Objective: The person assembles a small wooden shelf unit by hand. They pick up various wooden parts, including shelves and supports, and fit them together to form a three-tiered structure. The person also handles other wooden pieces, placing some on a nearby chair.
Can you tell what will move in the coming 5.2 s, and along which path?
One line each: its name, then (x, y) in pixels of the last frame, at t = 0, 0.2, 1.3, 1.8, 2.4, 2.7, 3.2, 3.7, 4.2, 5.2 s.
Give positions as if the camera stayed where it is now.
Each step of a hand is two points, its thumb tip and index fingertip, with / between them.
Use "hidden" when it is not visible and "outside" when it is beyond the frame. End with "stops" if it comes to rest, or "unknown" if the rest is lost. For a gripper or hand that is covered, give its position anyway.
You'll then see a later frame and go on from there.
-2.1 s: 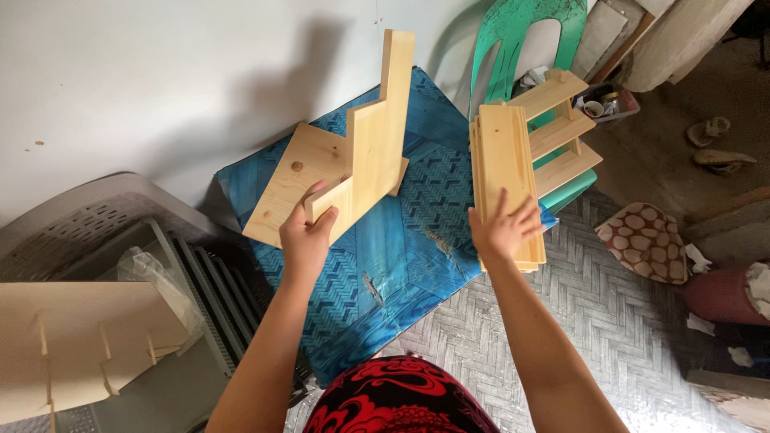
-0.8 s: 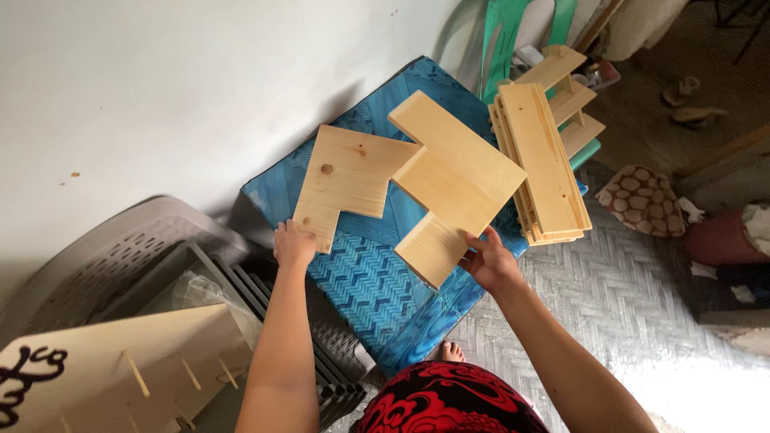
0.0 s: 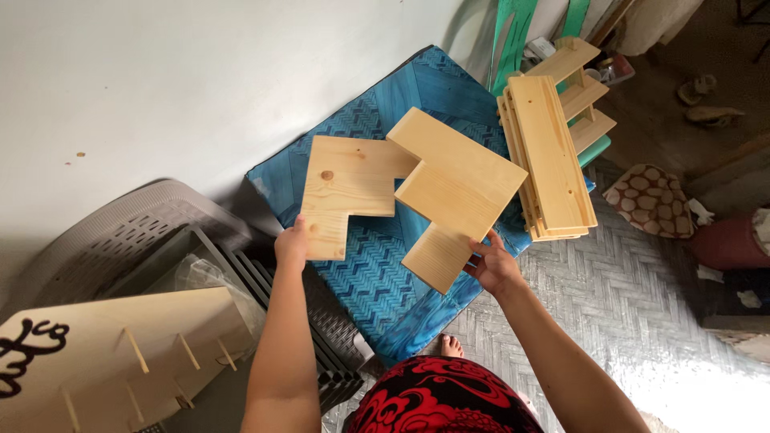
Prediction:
plain stepped wooden side panel: (457, 192) (455, 188) (442, 185) (442, 178) (444, 180) (446, 176) (451, 181) stops
knotted stepped wooden side panel: (346, 186) (339, 192) (348, 208) (370, 201) (382, 197) (384, 196) (391, 198) stops
left hand: (302, 218)/(304, 236) (294, 230)/(299, 245) (350, 263)/(353, 262) (395, 255)/(399, 252) (415, 251)/(418, 253) (416, 250)/(420, 256) (407, 242)/(409, 244) (395, 252)/(396, 250) (374, 292)/(375, 286) (471, 245)/(468, 239)
right hand: (472, 239)/(476, 225) (474, 231)/(478, 216) (457, 229)/(460, 217) (445, 235)/(448, 225) (457, 230)/(446, 231) (453, 232)/(445, 232) (474, 233)/(469, 228) (518, 221)/(508, 216) (517, 263)/(508, 255) (593, 256)/(584, 249)

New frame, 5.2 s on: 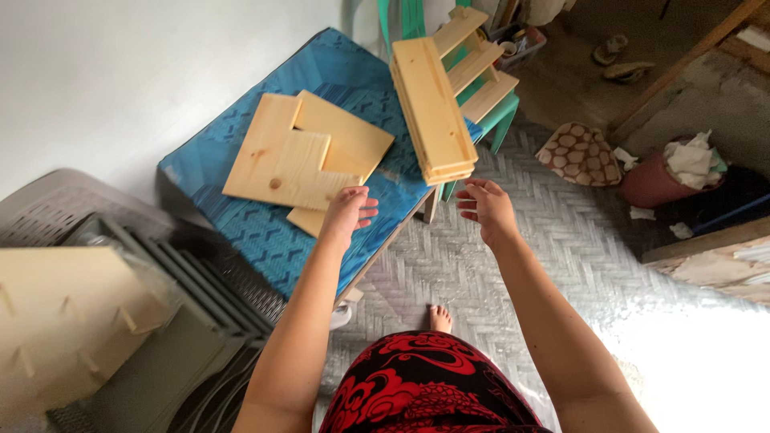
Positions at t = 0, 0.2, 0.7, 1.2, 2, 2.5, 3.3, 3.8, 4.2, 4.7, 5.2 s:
stack of wooden shelf planks: (431, 113) (431, 113) (431, 113) (440, 113) (416, 114) (332, 138) (271, 166) (272, 167) (275, 167) (272, 168) (271, 177)
single wooden shelf plank: (434, 103) (434, 103) (434, 103) (440, 105) (417, 107) (331, 132) (265, 161) (266, 162) (271, 163) (267, 163) (266, 172)
left hand: (364, 191)/(366, 190) (390, 177)/(384, 172) (421, 169)/(404, 170) (440, 162)/(426, 171) (414, 168)/(404, 168) (337, 197)/(333, 193) (277, 221)/(278, 216) (279, 219)/(282, 218) (254, 227)/(284, 226) (257, 228)/(286, 216) (254, 237)/(278, 225)
right hand: (471, 186)/(467, 182) (484, 169)/(480, 167) (468, 155)/(472, 153) (467, 154)/(463, 155) (440, 162)/(434, 166) (363, 183)/(362, 184) (300, 204)/(301, 204) (304, 205)/(312, 197) (365, 177)/(376, 176) (383, 158)/(399, 143) (383, 161)/(399, 143)

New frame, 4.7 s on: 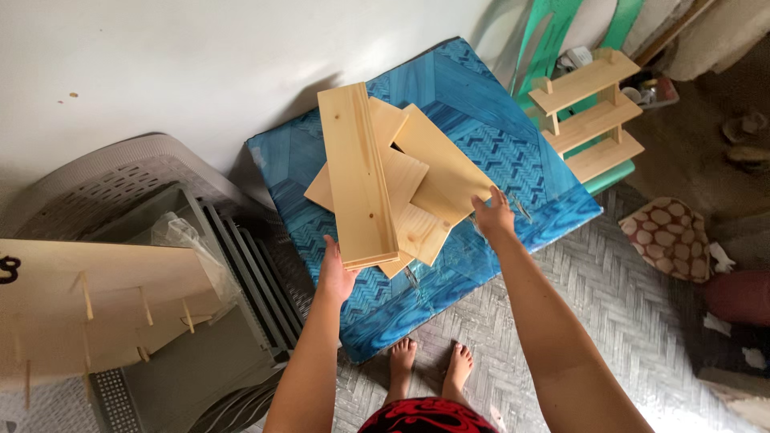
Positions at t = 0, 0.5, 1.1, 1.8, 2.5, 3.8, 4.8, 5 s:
plain stepped wooden side panel: (445, 176) (443, 182) (414, 203) (420, 198) (417, 204) stops
knotted stepped wooden side panel: (397, 178) (394, 185) (367, 211) (376, 203) (353, 203) stops
stack of wooden shelf planks: (359, 177) (354, 185) (324, 203) (332, 197) (312, 199) stops
single wooden shelf plank: (356, 172) (351, 180) (322, 200) (328, 194) (307, 186) stops
left hand: (326, 236)/(356, 229) (321, 244)/(345, 234) (289, 260)/(313, 252) (314, 220)/(303, 211) (528, 218)/(516, 192) (642, 153)/(624, 135) (594, 140)/(567, 137) (577, 146)/(549, 141)
right hand: (473, 197)/(494, 185) (475, 204)/(496, 187) (448, 231)/(470, 211) (451, 226)/(477, 202) (605, 245)/(619, 233) (758, 156)/(755, 149) (664, 99)/(661, 91) (641, 104)/(639, 93)

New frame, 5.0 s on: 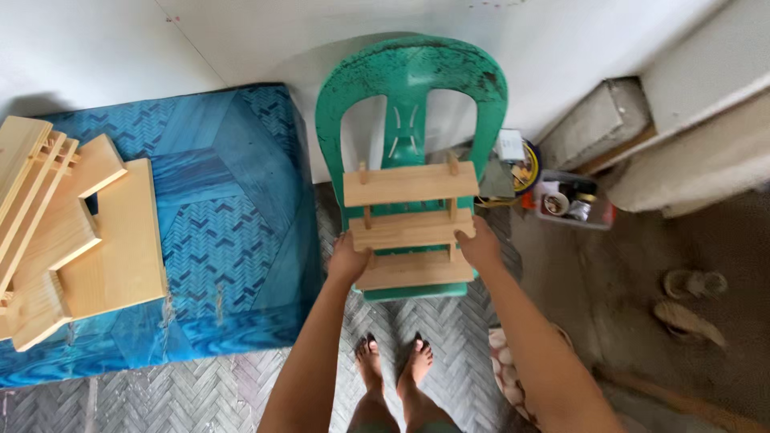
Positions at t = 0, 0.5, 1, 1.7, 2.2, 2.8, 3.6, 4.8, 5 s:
three-tier wooden shelf unit: (411, 226) (399, 226) (407, 232) (411, 232) (422, 229) (395, 246) (186, 230) (182, 147) (182, 143)
left hand: (369, 248)/(347, 229) (359, 207)/(345, 205) (371, 201)/(364, 197) (372, 203)/(366, 197) (376, 187)/(370, 179) (305, 198)/(298, 183) (78, 191)/(78, 182) (123, 115)/(118, 111) (120, 102)/(115, 97)
right hand: (456, 232)/(475, 216) (426, 205)/(457, 192) (445, 214)/(457, 190) (440, 197)/(449, 189) (458, 186)/(478, 173) (434, 180)/(456, 162) (222, 157)/(245, 160) (224, 90)/(245, 96) (237, 88)/(253, 93)

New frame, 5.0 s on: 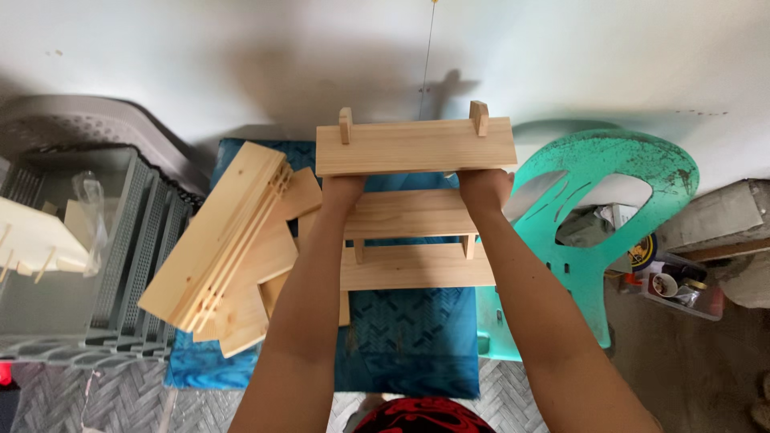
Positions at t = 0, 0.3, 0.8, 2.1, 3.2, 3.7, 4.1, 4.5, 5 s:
three-tier wooden shelf unit: (413, 209) (408, 201) (407, 197) (393, 184) (399, 198) stops
left hand: (369, 165)/(362, 157) (361, 155)/(356, 151) (361, 154)/(356, 148) (324, 192)/(298, 177) (279, 341)/(261, 320) (230, 352)/(208, 329) (190, 322)/(165, 296) (182, 307)/(157, 273) (198, 318)/(155, 264)
right hand: (466, 166)/(475, 171) (459, 161)/(469, 164) (457, 151)/(470, 153) (434, 196)/(462, 177) (372, 337)/(385, 313) (314, 345)/(326, 317) (245, 337)/(262, 309) (218, 356)/(234, 333) (229, 373)/(250, 351)

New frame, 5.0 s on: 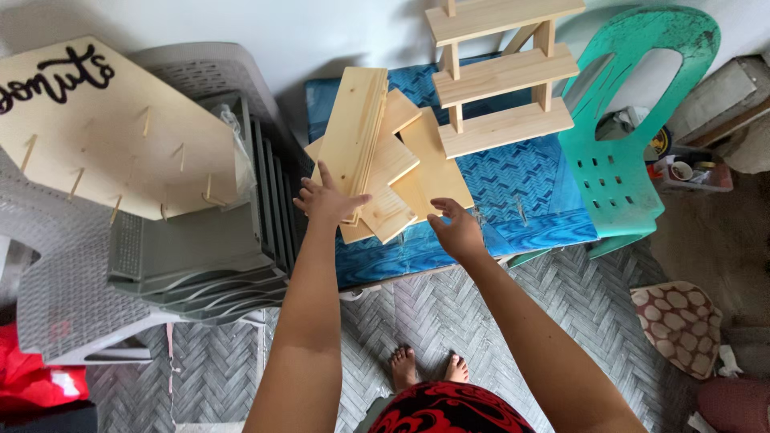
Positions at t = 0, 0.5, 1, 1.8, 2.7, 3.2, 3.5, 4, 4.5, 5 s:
single wooden shelf plank: (351, 135) (345, 131) (419, 124) (655, 192) (751, 184) (662, 169) (632, 173) (615, 174) stops
left hand: (367, 199)/(317, 161) (355, 199)/(304, 160) (397, 218)/(356, 164) (568, 256)/(575, 190) (652, 201)/(650, 169) (617, 178)/(620, 155) (618, 167)/(622, 144) (620, 163)/(622, 141) (621, 162)/(622, 141) (637, 161)/(636, 137)
right hand: (429, 216)/(435, 202) (428, 215)/(433, 203) (413, 202)/(418, 192) (587, 231)/(585, 222) (691, 214)/(684, 211) (617, 195)/(614, 195) (592, 195)/(589, 196) (571, 199)/(570, 196) (576, 201)/(572, 204) (637, 166)/(631, 165)

